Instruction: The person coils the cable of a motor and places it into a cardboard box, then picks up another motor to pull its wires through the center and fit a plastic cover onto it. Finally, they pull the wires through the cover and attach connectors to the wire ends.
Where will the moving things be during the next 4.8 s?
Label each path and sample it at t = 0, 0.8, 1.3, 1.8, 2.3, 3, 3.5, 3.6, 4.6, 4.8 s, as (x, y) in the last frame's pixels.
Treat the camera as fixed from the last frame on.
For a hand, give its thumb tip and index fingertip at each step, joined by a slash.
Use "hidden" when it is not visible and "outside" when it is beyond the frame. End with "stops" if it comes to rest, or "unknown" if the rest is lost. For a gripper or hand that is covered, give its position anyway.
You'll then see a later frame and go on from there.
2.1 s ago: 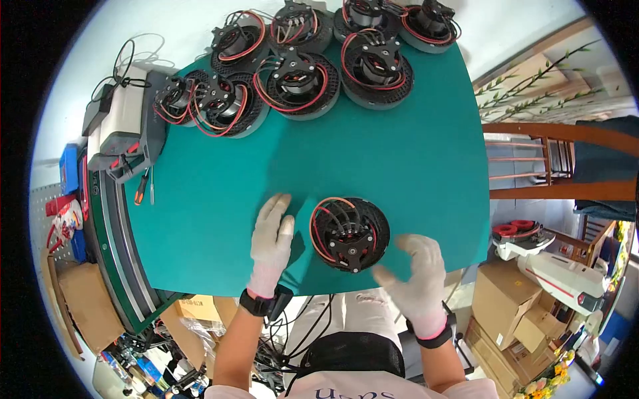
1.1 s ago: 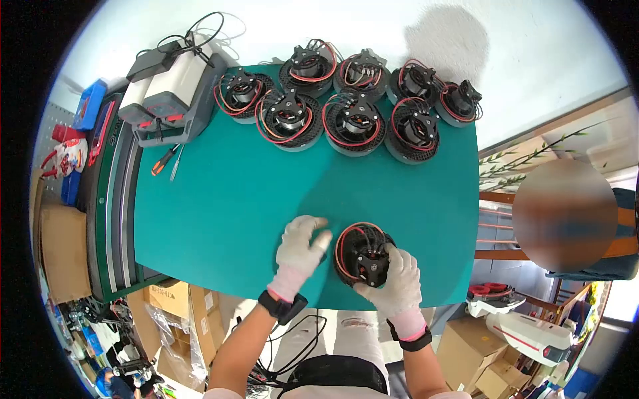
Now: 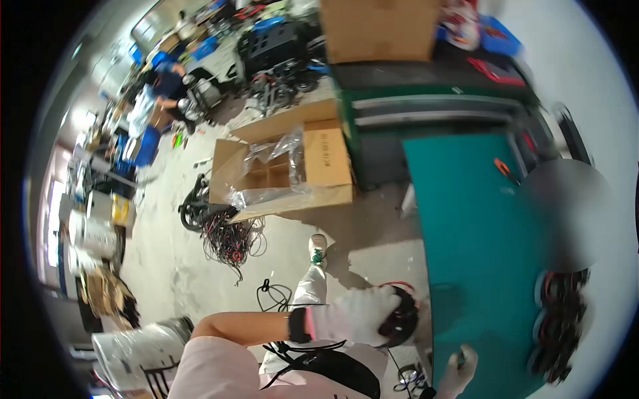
black round motor with red wires: (392, 314) (235, 163) (265, 164) (321, 157) (337, 175) (326, 169) (326, 169) (326, 169) hidden hidden
clear plastic liner bag: (270, 172) (265, 165) (263, 151) (274, 143) (284, 141) (272, 135) (265, 131) (265, 131) (309, 191) hidden
printed cardboard box flap: (326, 155) (326, 155) (331, 132) (337, 142) (340, 142) (339, 132) (332, 141) (331, 143) (328, 156) (328, 156)
left hand: (389, 336)/(389, 307) (236, 168)/(230, 161) (265, 165)/(258, 165) (327, 159)/(322, 154) (341, 172)/(342, 170) (311, 188)/(309, 184) (298, 187)/(297, 181) (301, 187)/(300, 178) (455, 257)/(456, 250) (522, 234)/(523, 226)
right hand: (455, 356)/(462, 348) (294, 192)/(297, 193) (321, 149)/(325, 156) (343, 148)/(343, 153) (351, 154)/(352, 157) (338, 156)/(337, 162) (333, 167)/(336, 174) (336, 178)/(341, 186) (330, 398)/(333, 398) outside

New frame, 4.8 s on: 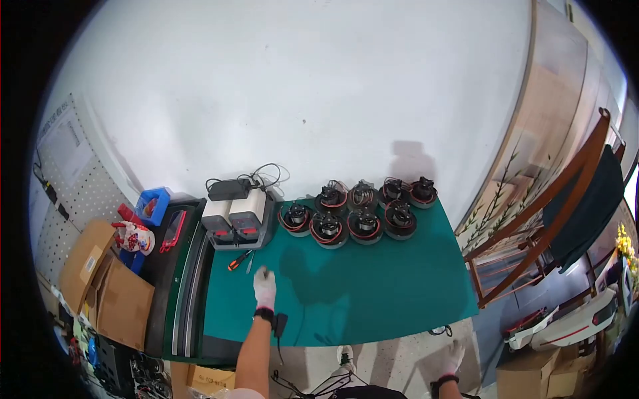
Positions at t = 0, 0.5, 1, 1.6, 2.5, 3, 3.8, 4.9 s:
black round motor with red wires: (399, 220) (399, 220) (401, 223) (415, 279) (418, 277) (413, 275) (404, 278) (413, 275)
left hand: (269, 273)/(266, 269) (368, 203)/(366, 188) (401, 218)/(411, 211) (420, 281)/(421, 265) (427, 281)/(419, 260) (425, 259)/(407, 278) (422, 254)/(406, 253) (433, 270)/(425, 270)
right hand: (448, 349)/(454, 343) (434, 311)/(448, 294) (432, 314)/(447, 296) (438, 267)/(435, 277) (447, 276)/(442, 276) (483, 304)/(480, 303) (492, 288)/(493, 288) (450, 274)/(447, 264)

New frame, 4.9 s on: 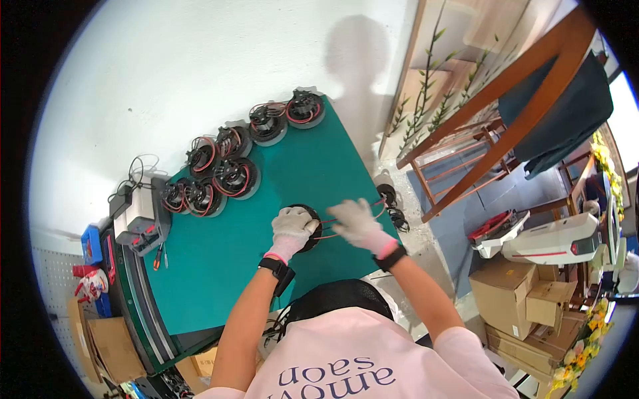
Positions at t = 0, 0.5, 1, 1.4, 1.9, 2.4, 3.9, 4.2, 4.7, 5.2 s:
left hand: (314, 223)/(309, 222) (314, 224)/(307, 222) (315, 223)/(308, 223) (314, 221)/(309, 220) (298, 203)/(307, 207) (301, 206)/(307, 210) (306, 220)/(312, 213) stops
right hand: (338, 226)/(333, 212) (344, 227)/(352, 231) (396, 238)/(399, 239) (409, 234)/(407, 225) (325, 240)/(326, 236) (316, 237)/(325, 238) (316, 233)/(318, 231) (348, 227)/(351, 226) (399, 205)/(399, 204) (389, 197)/(388, 193)

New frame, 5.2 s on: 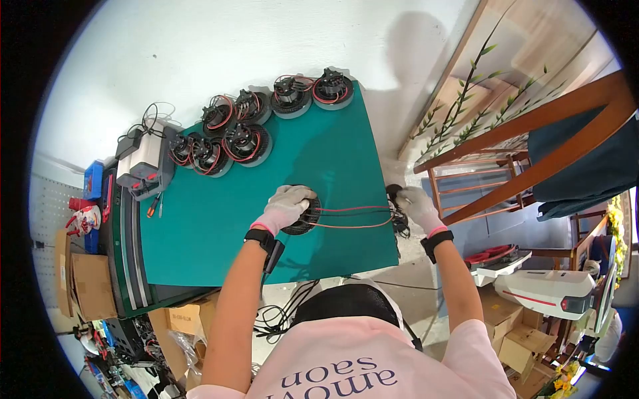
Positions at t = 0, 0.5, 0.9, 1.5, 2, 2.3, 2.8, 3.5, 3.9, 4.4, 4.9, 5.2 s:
black round motor with red wires: (298, 211) (300, 211) (300, 211) (300, 211) (300, 211) (302, 211) (301, 212) (306, 212) (305, 215) (299, 219) (292, 222) (287, 228)
left hand: (303, 203)/(312, 197) (305, 204)/(313, 198) (305, 205)/(313, 197) (305, 204)/(313, 198) (305, 205)/(312, 198) (303, 205)/(311, 198) (304, 205)/(311, 197) (303, 205)/(311, 198) (306, 206)/(313, 198) (314, 213)/(314, 210) (359, 216)/(359, 210) (370, 203)/(373, 195)
right hand: (396, 201)/(397, 196) (334, 210)/(335, 210) (391, 197)/(390, 197) (408, 200)/(406, 196) (397, 218)/(390, 220) (391, 197)/(387, 193) (385, 187)/(380, 188) (406, 177)/(399, 170) (395, 171)/(396, 163) (400, 192)/(406, 177) (397, 202)/(405, 188) (401, 205)/(402, 193)

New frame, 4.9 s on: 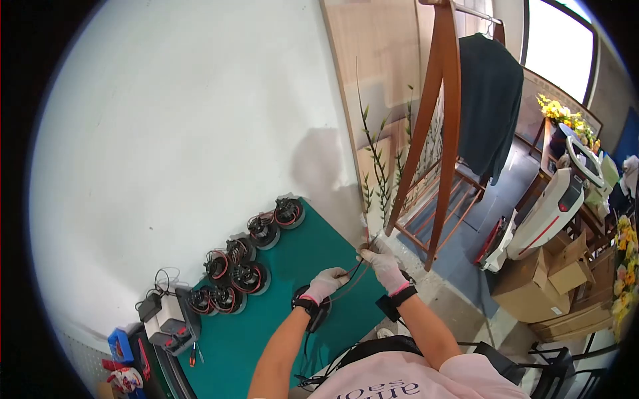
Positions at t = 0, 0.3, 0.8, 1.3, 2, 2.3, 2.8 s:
black round motor with red wires: (310, 303) (308, 306) (305, 309) (293, 308) (291, 304) (289, 305) (285, 305)
left hand: (349, 276)/(348, 274) (347, 261)/(347, 257) (346, 280)/(344, 274) (318, 270)/(320, 262) (319, 272)/(316, 260) (329, 275)/(324, 266) (323, 279)/(315, 267)
right hand: (362, 250)/(362, 240) (363, 249)/(361, 243) (356, 252)/(349, 250) (323, 276)/(320, 272) (326, 273)/(321, 268) (326, 279)/(323, 277) (321, 282)/(326, 283)

